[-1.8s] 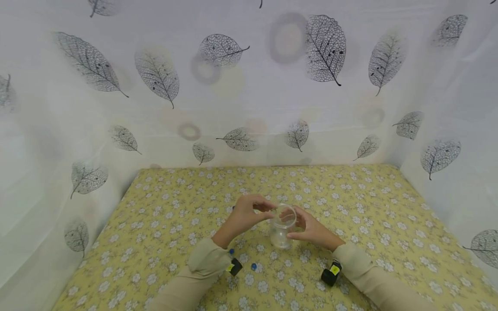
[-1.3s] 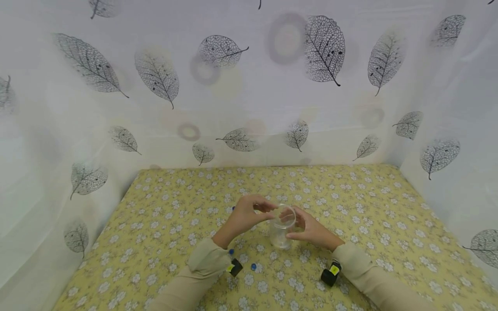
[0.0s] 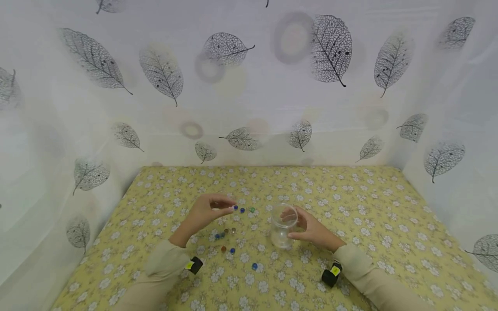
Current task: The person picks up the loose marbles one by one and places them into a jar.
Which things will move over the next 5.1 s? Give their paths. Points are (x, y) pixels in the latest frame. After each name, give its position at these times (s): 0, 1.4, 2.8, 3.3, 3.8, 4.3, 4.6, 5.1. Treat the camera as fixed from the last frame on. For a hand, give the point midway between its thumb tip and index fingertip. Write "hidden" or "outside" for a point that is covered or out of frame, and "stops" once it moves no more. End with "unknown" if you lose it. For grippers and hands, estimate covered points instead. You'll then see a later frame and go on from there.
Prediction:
light blue glass marble: (217, 236) (217, 236) (217, 236) (217, 236) (216, 235) (218, 215) (229, 209) (248, 208)
left hand: (234, 208) (218, 236) (220, 240) (220, 239) (218, 237) (219, 218) (229, 211) (249, 208)

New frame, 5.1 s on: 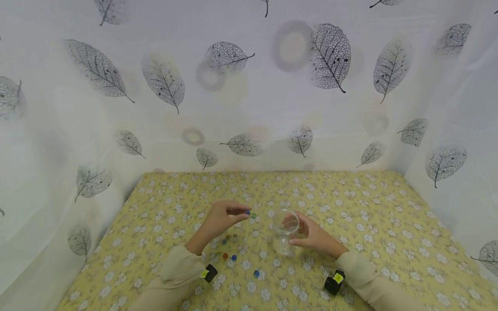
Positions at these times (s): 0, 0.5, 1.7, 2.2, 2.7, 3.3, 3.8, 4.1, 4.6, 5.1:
light blue glass marble: (249, 213) (267, 213) hidden hidden hidden hidden hidden hidden hidden hidden
left hand: (250, 214) (270, 214) (280, 218) (275, 220) (258, 222) (239, 228) (229, 237) (226, 242) (226, 244) (224, 247)

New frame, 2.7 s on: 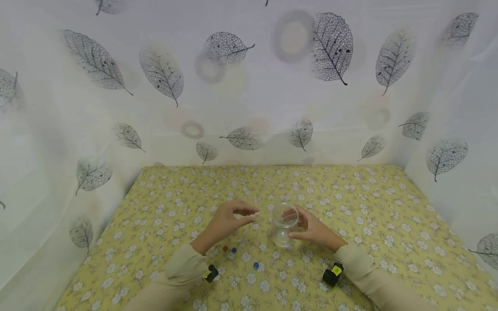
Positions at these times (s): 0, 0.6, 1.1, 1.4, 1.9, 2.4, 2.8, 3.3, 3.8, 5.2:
dark green glass marble: (224, 235) (224, 235) hidden hidden hidden (222, 236) (221, 236) (221, 236) (219, 231) (263, 211)
left hand: (257, 216) (238, 222) (229, 231) (226, 235) (226, 237) (224, 240) (224, 240) (223, 240) (221, 235) (265, 213)

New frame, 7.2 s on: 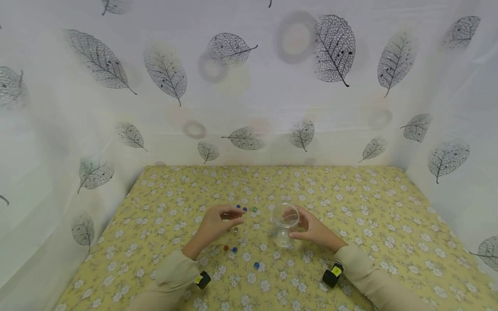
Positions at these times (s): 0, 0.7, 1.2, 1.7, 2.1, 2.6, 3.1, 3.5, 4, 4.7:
amber glass marble: (228, 229) (228, 229) (228, 229) (228, 229) (229, 229) (228, 228) (228, 228) (228, 225) (232, 215) (253, 209)
left hand: (244, 218) (227, 227) (227, 227) (228, 231) (229, 232) (229, 232) (229, 232) (229, 229) (232, 218) (254, 211)

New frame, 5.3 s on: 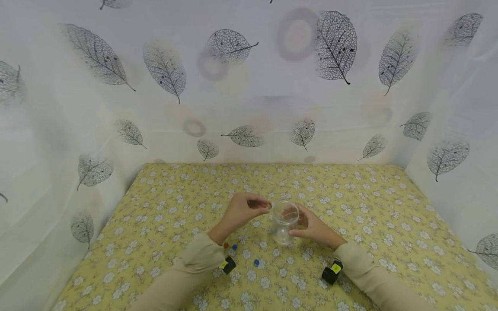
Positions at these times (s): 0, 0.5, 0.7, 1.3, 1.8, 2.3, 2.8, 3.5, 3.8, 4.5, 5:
left hand: (270, 208) (276, 209) (277, 210) (276, 210) (264, 206) (241, 211) (237, 223) (237, 228) (238, 229) (237, 229) (236, 225)

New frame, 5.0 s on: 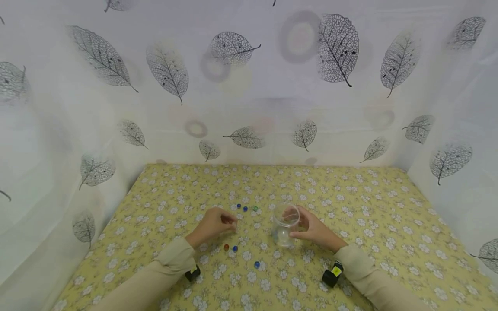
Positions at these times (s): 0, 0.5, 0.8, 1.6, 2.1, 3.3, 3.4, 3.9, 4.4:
clear glass marble: (235, 223) (237, 212) (241, 209) (253, 206) (260, 206) (275, 209) (276, 209) (278, 210) hidden
left hand: (237, 226) (239, 215) (242, 212) (254, 208) (262, 208) (276, 211) stops

